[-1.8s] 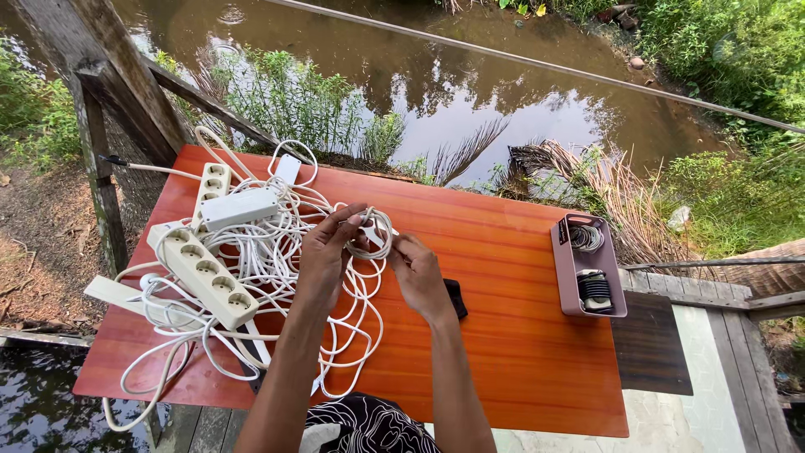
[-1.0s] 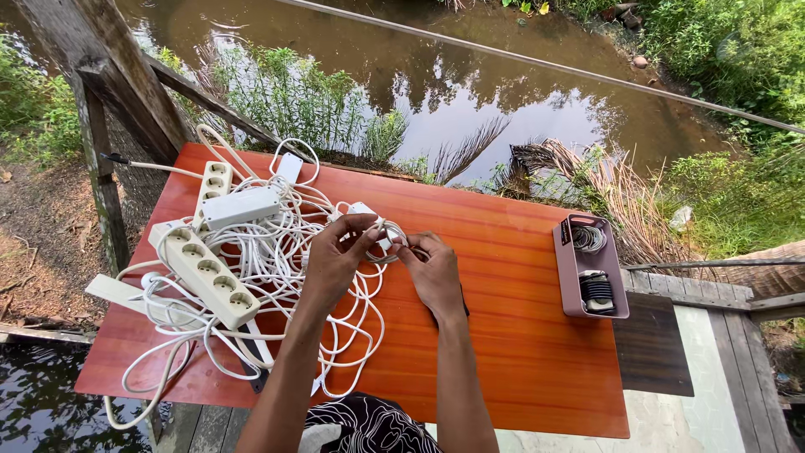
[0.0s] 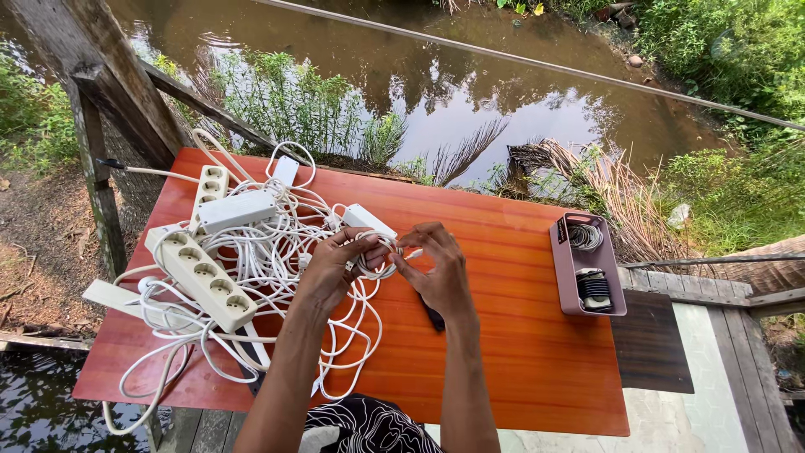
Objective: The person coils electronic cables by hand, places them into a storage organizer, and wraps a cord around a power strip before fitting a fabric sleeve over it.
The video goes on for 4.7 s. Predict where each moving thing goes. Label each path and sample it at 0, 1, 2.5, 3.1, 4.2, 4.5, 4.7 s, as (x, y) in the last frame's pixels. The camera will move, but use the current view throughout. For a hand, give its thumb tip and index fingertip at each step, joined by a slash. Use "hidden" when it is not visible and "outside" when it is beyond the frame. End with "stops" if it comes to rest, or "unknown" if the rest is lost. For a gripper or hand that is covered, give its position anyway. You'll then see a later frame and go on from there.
coiled white USB cable: (376, 254) (383, 249) (394, 251) (398, 261) (398, 242) (403, 241) (397, 237)
left hand: (369, 236)/(374, 236) (377, 238)/(382, 228) (382, 243)/(391, 246) (396, 242)/(405, 261) (388, 233)/(401, 236) (393, 233)/(403, 244) (391, 241)/(395, 229)
right hand: (392, 256)/(401, 244) (411, 242)/(404, 238) (447, 225)/(446, 221) (432, 220)/(433, 212) (411, 248)/(412, 228) (422, 238)/(418, 223) (416, 232)/(415, 221)

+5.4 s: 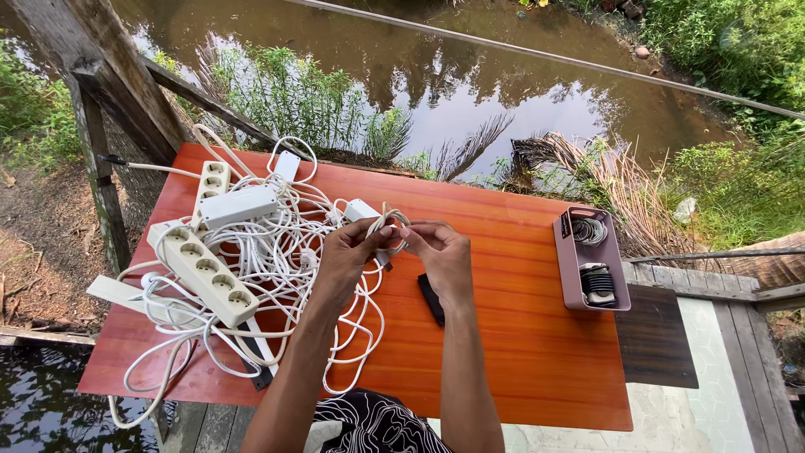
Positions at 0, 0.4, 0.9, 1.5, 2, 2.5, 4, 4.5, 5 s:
coiled white USB cable: (389, 233) (386, 224) (400, 217) (412, 226) (461, 213) (524, 218) (560, 227) (571, 219) (572, 226)
left hand: (385, 228)/(393, 225) (373, 214)/(383, 207) (383, 216)/(394, 206) (404, 224)/(413, 209) (425, 213)/(429, 201) (497, 227)/(499, 218) (559, 242)/(557, 223) (557, 225)/(555, 211) (529, 200)/(527, 194)
right hand: (403, 231)/(405, 228) (419, 229)/(418, 232) (434, 228)/(426, 218) (430, 243)/(433, 217) (479, 228)/(478, 219) (542, 231)/(546, 222) (565, 227)/(561, 224) (589, 219)/(585, 214) (575, 189)/(570, 185)

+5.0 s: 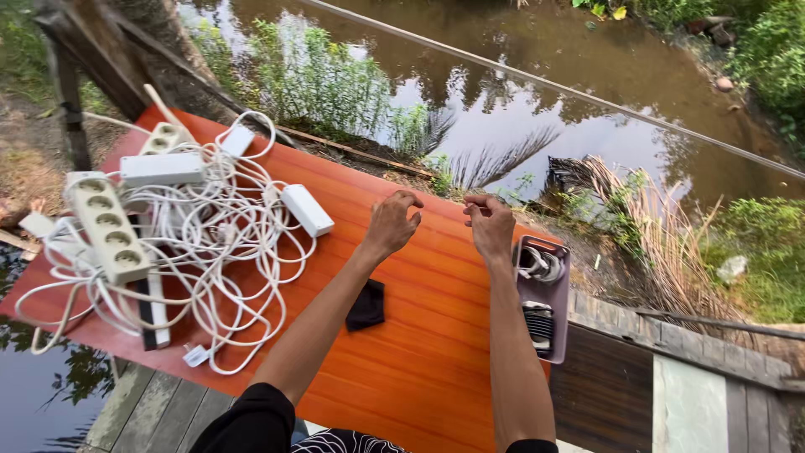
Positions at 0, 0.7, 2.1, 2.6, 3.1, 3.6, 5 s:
white two-socket power strip with red switch and cord: (162, 169) (159, 206) (96, 111) (362, 224) (328, 224) (263, 231) (327, 223)
left hand: (420, 213)/(420, 206) (152, 209)/(149, 199) (155, 237)/(155, 215) (133, 217)/(119, 213) (166, 205)/(160, 221) (242, 149)/(252, 153) (252, 206)/(264, 198)
right hand: (471, 202)/(467, 197) (235, 218)/(230, 214) (80, 134)/(106, 107) (351, 213)/(381, 188) (315, 227)/(324, 229) (256, 253)/(259, 224) (305, 229)/(318, 227)

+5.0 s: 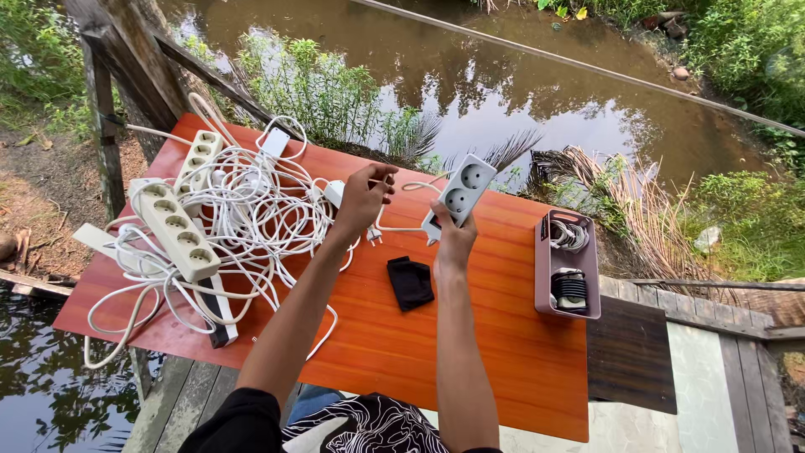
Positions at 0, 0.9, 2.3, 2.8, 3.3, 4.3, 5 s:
white two-socket power strip with red switch and cord: (458, 199) (427, 221) (355, 169) (394, 211) (427, 246) (404, 238) (414, 235)
left hand: (387, 181)/(397, 175) (353, 234)/(338, 209) (350, 173)/(375, 164) (384, 212)/(402, 192) (422, 268)/(433, 225) (412, 270)/(403, 230) (432, 252)/(405, 236)
right hand: (436, 204)/(442, 204) (411, 226)/(417, 227) (450, 233)/(458, 242) (468, 234)/(465, 234) (466, 229)/(467, 222) (442, 240)/(448, 235) (441, 225)/(442, 216)

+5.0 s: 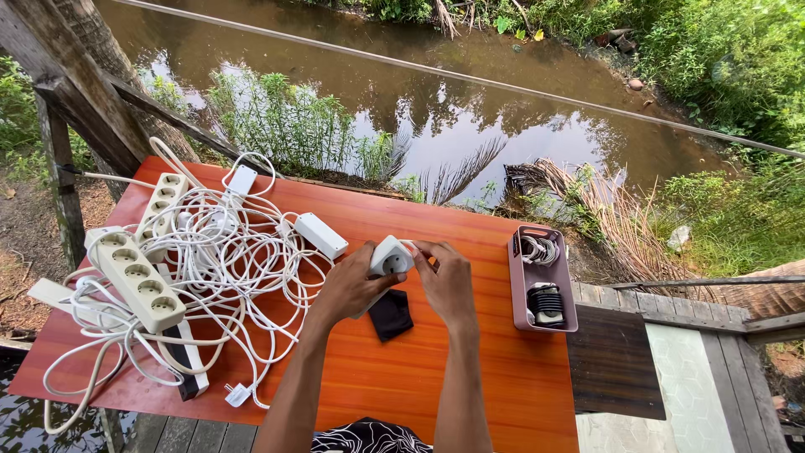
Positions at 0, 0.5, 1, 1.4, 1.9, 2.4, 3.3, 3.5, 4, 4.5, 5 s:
white two-socket power strip with red switch and cord: (386, 263) (373, 271) (360, 265) (365, 277) (367, 267) (377, 277) (357, 258) (376, 271) (386, 258) (367, 232) (362, 257)
left hand: (405, 279)/(378, 264) (393, 257)/(379, 247) (377, 247)/(374, 243) (388, 274)/(377, 264) (372, 234)/(378, 246) (371, 228)/(383, 240) (337, 218)/(358, 223) (370, 230)/(386, 234) (359, 227)/(381, 218) (354, 208)/(349, 210) (371, 228)/(355, 227)
right hand: (412, 252)/(413, 242) (413, 251)/(412, 234) (418, 250)/(424, 254) (427, 246)/(432, 253) (398, 253)/(393, 234) (388, 265)/(381, 245) (417, 264)/(416, 254) (430, 234)/(431, 226) (379, 252)/(381, 246) (351, 274)/(339, 260) (365, 262)/(365, 253)

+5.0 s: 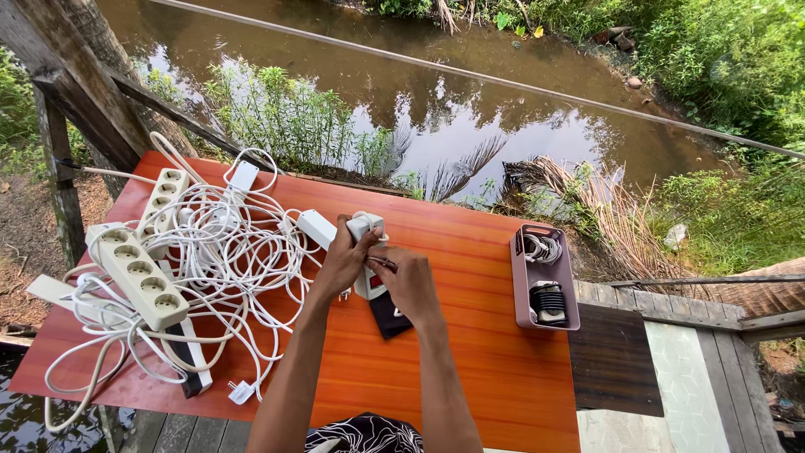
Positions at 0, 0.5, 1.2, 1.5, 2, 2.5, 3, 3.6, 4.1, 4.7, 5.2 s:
white two-socket power strip with red switch and cord: (367, 255) (373, 278) (379, 272) (386, 263) (398, 259) (399, 270) (398, 276) (406, 272) (398, 234) (438, 238) (428, 244)
left hand: (377, 226)/(360, 225) (379, 241)/(380, 246) (364, 230)/(375, 239) (358, 225)/(376, 225) (364, 227)/(386, 221) (381, 236)/(385, 242) (385, 240)/(388, 243) (379, 232)/(397, 234) (358, 212)/(378, 214) (399, 235)/(394, 214) (399, 265)/(408, 206)
right hand: (372, 260)/(371, 252) (395, 254)/(395, 247) (404, 243)/(400, 238) (396, 243)/(391, 238) (403, 244)/(407, 223) (430, 238)/(426, 232) (429, 244)/(423, 238) (413, 252)/(409, 245) (392, 258)/(390, 257) (450, 247)/(445, 231) (433, 249)/(436, 239)

